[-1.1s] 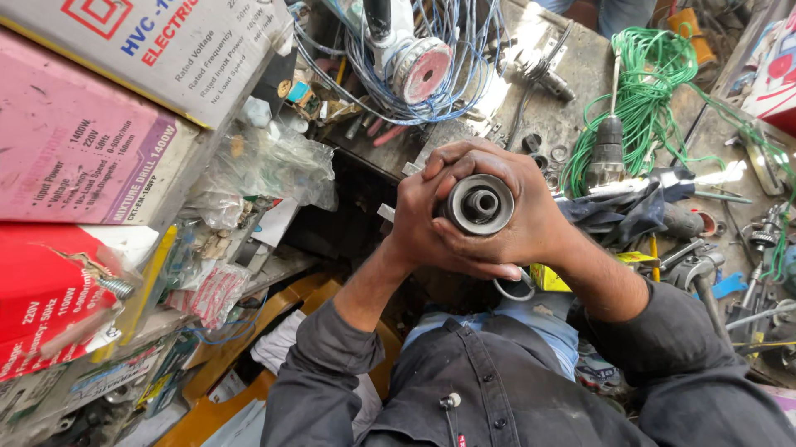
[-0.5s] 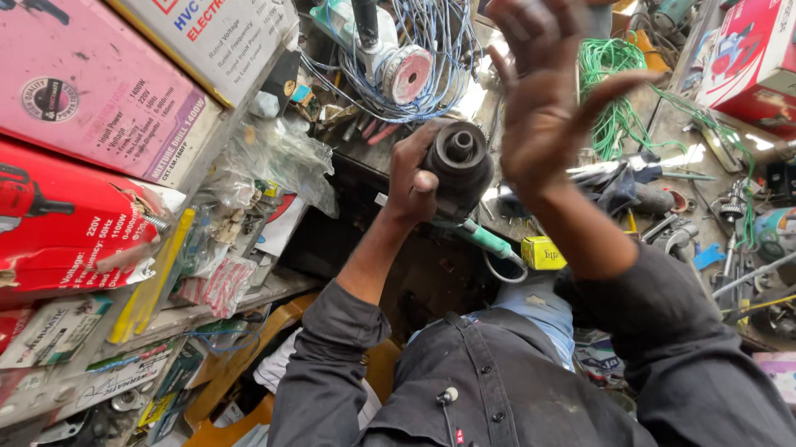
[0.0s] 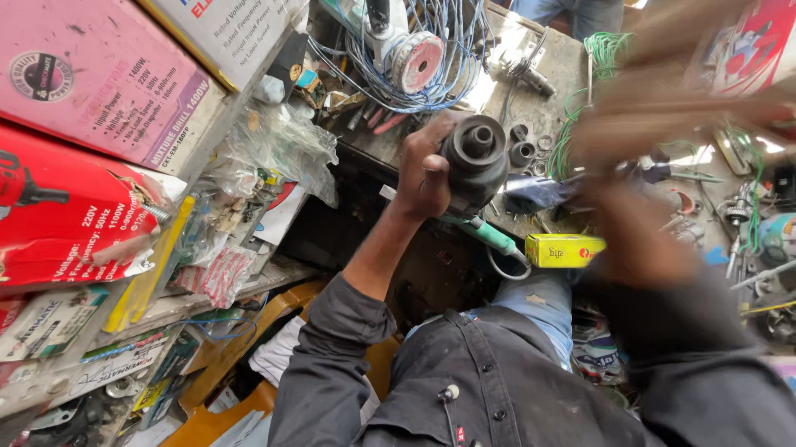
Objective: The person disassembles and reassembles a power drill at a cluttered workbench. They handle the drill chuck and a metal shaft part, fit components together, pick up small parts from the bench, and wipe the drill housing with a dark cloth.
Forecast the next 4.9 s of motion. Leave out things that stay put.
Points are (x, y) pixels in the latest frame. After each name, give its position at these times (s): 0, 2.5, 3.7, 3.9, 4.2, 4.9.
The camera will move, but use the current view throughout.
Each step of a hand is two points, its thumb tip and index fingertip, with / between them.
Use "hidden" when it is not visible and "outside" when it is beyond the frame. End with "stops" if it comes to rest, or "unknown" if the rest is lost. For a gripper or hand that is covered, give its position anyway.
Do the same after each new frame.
dark grey drill housing: (474, 164) hidden (494, 87) (530, 127) (661, 177) (536, 192)
right hand: (647, 93)/outside (471, 151)/(453, 126) (531, 116)/(483, 91) (595, 146)/(562, 110) (647, 210)/(624, 169) (563, 253)/(618, 195)

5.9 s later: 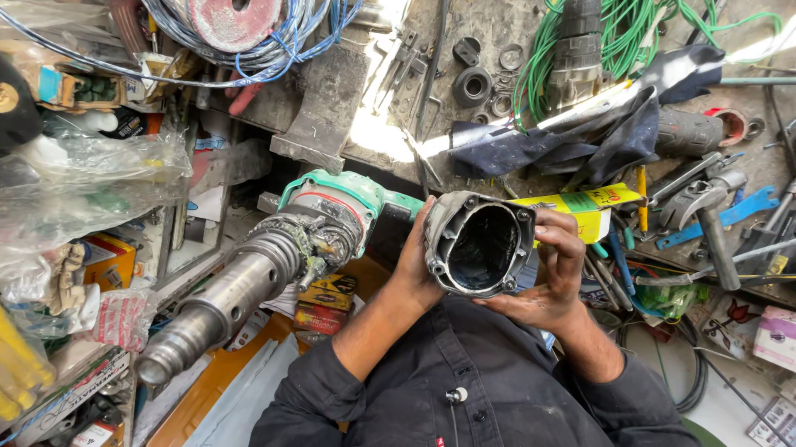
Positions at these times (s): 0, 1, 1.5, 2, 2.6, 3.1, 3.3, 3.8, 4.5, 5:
dark grey drill housing: (479, 243) (480, 260) (463, 254) (484, 237) (521, 205) (517, 186) (511, 183) (523, 204) (470, 145) (476, 162)
dark grey cloth: (618, 147) (618, 147) (599, 150) (698, 229) (588, 187) (561, 177) (573, 177) (574, 174) (495, 159) (500, 177)
dark blue cloth: (566, 130) (566, 130) (566, 130) (566, 130) (566, 130) (566, 130) (566, 130) (566, 130) (566, 130) (642, 97)
left hand: (432, 199)/(477, 200) (486, 308)/(445, 202) (470, 276)/(429, 210) (481, 257)/(451, 194) (501, 231)/(520, 161) (504, 218)/(496, 139) (498, 212)/(490, 138) (501, 217)/(523, 158) (476, 195)/(426, 119) (484, 204)/(433, 133)
right hand: (475, 296)/(538, 229) (466, 315)/(539, 219) (614, 154)/(626, 147) (789, 261)/(772, 246) (561, 270)/(532, 234) (573, 196)/(569, 161) (605, 193)/(606, 177) (564, 224)/(543, 200) (695, 152)/(706, 110) (584, 116)/(610, 101)

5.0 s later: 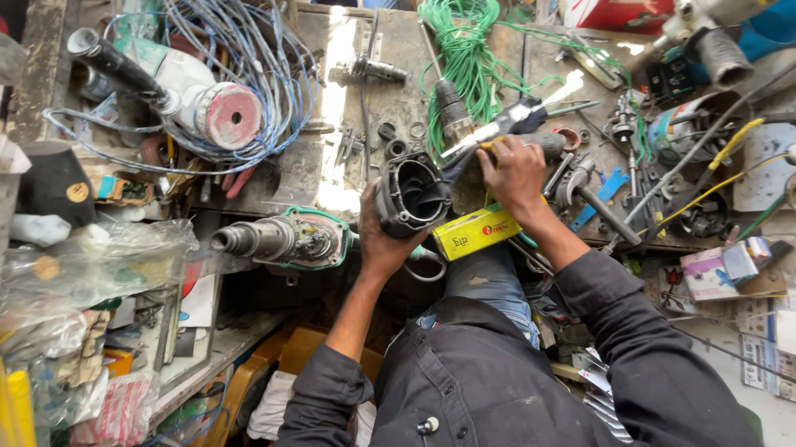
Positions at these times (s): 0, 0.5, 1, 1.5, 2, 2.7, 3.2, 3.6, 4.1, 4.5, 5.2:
dark grey drill housing: (412, 196) (421, 195) (413, 188) (413, 189) (420, 206) (435, 214) (449, 218) (449, 208) (459, 212) (465, 202) (459, 194)
dark grey cloth: (429, 199) (438, 197) (427, 191) (428, 192) (436, 207) (455, 217) hidden hidden hidden hidden hidden
dark blue cloth: (498, 130) (542, 118) (523, 111) (517, 125) stops
yellow-handled screwdriver: (528, 179) (528, 179) (528, 179) (516, 179) (567, 180) (476, 223) hidden hidden hidden hidden (473, 223)
left hand: (428, 227)/(375, 182) (431, 226)/(389, 176) (423, 223)/(377, 175) (425, 224)/(377, 176) (431, 226)/(384, 181) (437, 242)/(411, 183) (443, 234)/(433, 186) (444, 223)/(429, 179) (436, 229)/(438, 179) (437, 202)/(448, 183) (431, 200)/(441, 173)
right hand: (475, 155)/(488, 143) (586, 98)/(580, 106) (547, 111)/(559, 93) (512, 180)/(522, 175) (585, 194)/(581, 175) (501, 240)/(477, 219) (484, 239)/(484, 228) (478, 222)/(479, 217) (499, 228)/(492, 214) (496, 215)/(486, 211) (501, 218)/(497, 207)

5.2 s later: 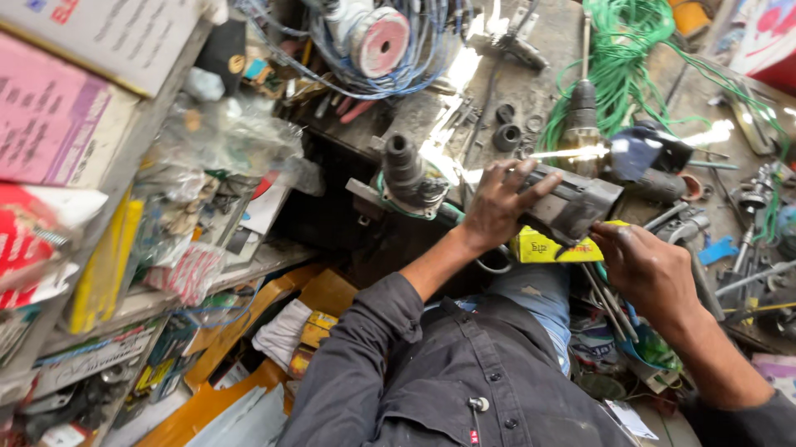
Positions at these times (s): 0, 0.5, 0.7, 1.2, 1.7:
dark grey drill housing: (566, 202) (573, 217) (572, 221) (533, 201) (533, 194)
dark grey cloth: hidden hidden hidden (555, 227) (560, 209)
yellow-handled screwdriver: (612, 230) (615, 238) (616, 241) (619, 249) (593, 221)
left hand: (529, 197)/(561, 175) (530, 208)/(569, 191) (526, 212)/(564, 198) (525, 208)/(514, 163) (521, 207)/(514, 163)
right hand: (598, 241)/(598, 229) (589, 245)/(577, 232) (586, 240)/(569, 227) (659, 278)/(641, 257) (565, 225)/(581, 240)

